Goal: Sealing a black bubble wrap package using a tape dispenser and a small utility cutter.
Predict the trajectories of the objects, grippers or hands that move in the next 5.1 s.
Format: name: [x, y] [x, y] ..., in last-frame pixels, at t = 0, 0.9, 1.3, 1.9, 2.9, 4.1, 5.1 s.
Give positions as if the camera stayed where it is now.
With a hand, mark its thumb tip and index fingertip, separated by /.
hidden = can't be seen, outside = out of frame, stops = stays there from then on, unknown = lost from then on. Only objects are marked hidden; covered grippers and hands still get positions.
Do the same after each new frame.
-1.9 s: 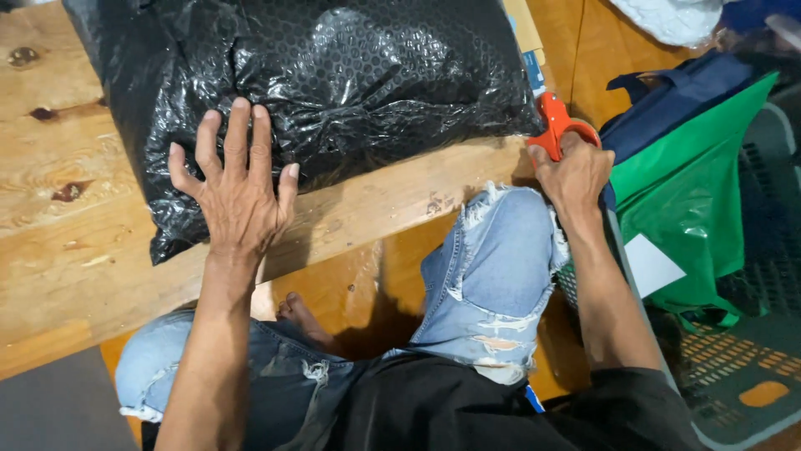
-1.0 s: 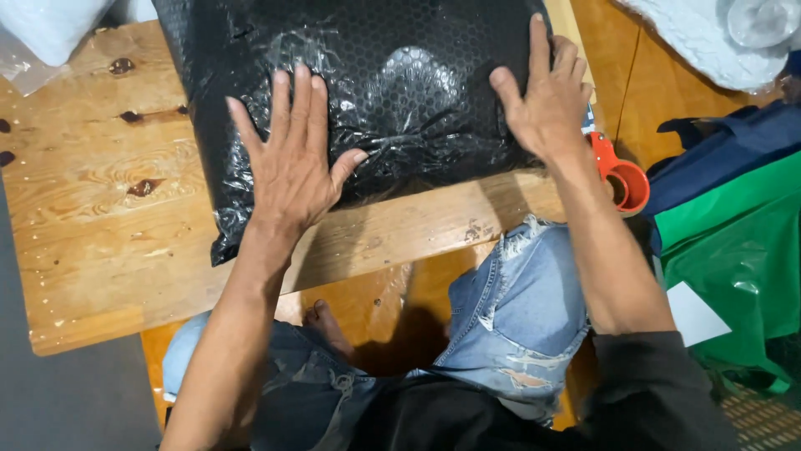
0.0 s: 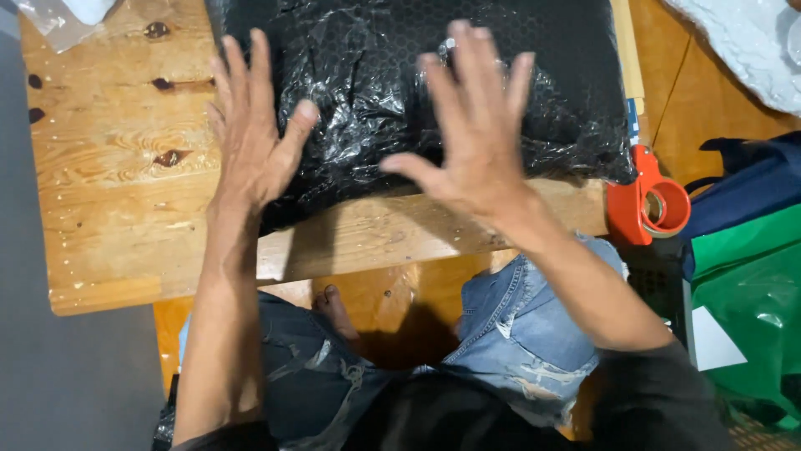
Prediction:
black bubble wrap package: [419, 73] [411, 62] [411, 62] [411, 62] [409, 69] [374, 122] [380, 124]
left hand: [304, 111]/[256, 41] [361, 119]/[355, 64] [365, 114]/[354, 61] [365, 104]/[317, 37] [177, 37]/[191, 26] [265, 134]/[216, 55] [312, 218]/[239, 143]
right hand: [389, 165]/[423, 58] [371, 122]/[347, 87] [496, 86]/[524, 37] [499, 97]/[533, 43] outside/[627, 31] [478, 124]/[500, 57] [487, 161]/[543, 91]

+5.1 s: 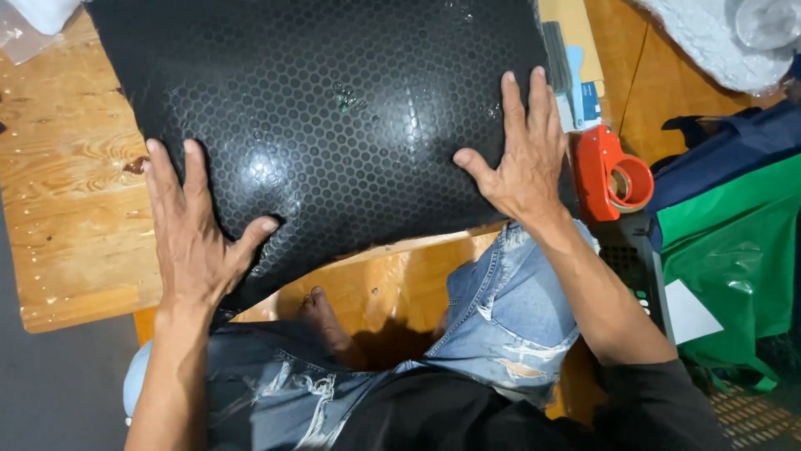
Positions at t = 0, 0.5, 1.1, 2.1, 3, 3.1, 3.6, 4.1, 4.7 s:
red tape dispenser: [612, 175] [612, 175] [625, 176] [415, 316] [416, 318] [416, 322] [418, 321] [418, 315] [457, 303]
piece of clear tape: hidden hidden hidden hidden hidden hidden [392, 277] [390, 277] [426, 273]
left hand: [277, 220]/[192, 146] [293, 274]/[239, 177] [326, 257]/[287, 190] [397, 266]/[379, 244] [384, 264]/[364, 242] [380, 262]/[360, 242] [380, 263]/[364, 246] [380, 264]/[359, 239] [439, 303]/[458, 286]
right hand: [456, 153]/[508, 80] [525, 156]/[558, 105] [631, 184]/[641, 180] [415, 338]/[429, 327] [413, 331]/[423, 331] [414, 336]/[423, 336] [417, 340]/[427, 340] [415, 326]/[436, 332] [442, 316]/[462, 322]

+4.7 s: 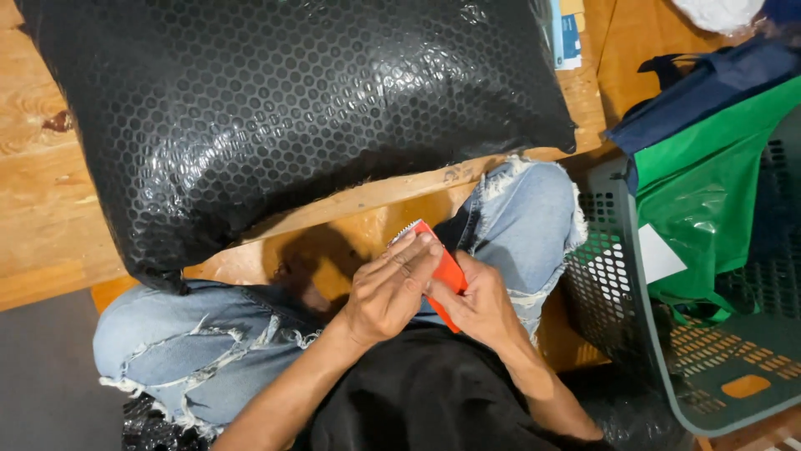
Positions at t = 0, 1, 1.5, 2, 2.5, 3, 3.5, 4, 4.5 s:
red tape dispenser: [441, 268] [644, 122] [602, 126] [599, 134] stops
piece of clear tape: [408, 238] [388, 209] [392, 201] [395, 196] [343, 172] [386, 99] outside outside outside
left hand: [422, 269]/[442, 250] [355, 226]/[350, 182] [311, 201]/[363, 165] [304, 206]/[355, 152] [333, 214]/[294, 125] [273, 71]/[247, 32] outside outside outside
right hand: [427, 282]/[447, 288] [624, 146]/[646, 141] [620, 129]/[632, 119] [419, 190]/[424, 177] [375, 176]/[381, 177] [409, 75]/[414, 64] outside outside outside

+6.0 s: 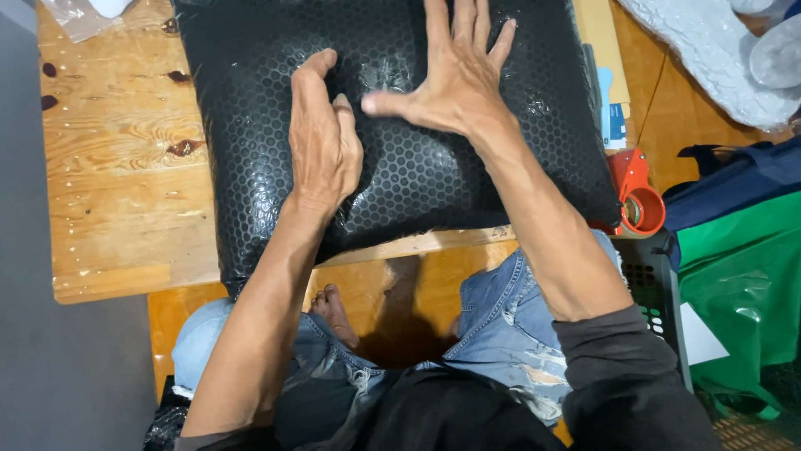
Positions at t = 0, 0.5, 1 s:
left hand: [335, 106]/[330, 54] [363, 112]/[356, 72] [382, 125]/[349, 63]
right hand: [369, 112]/outside [413, 80]/outside [373, 136]/[413, 48]

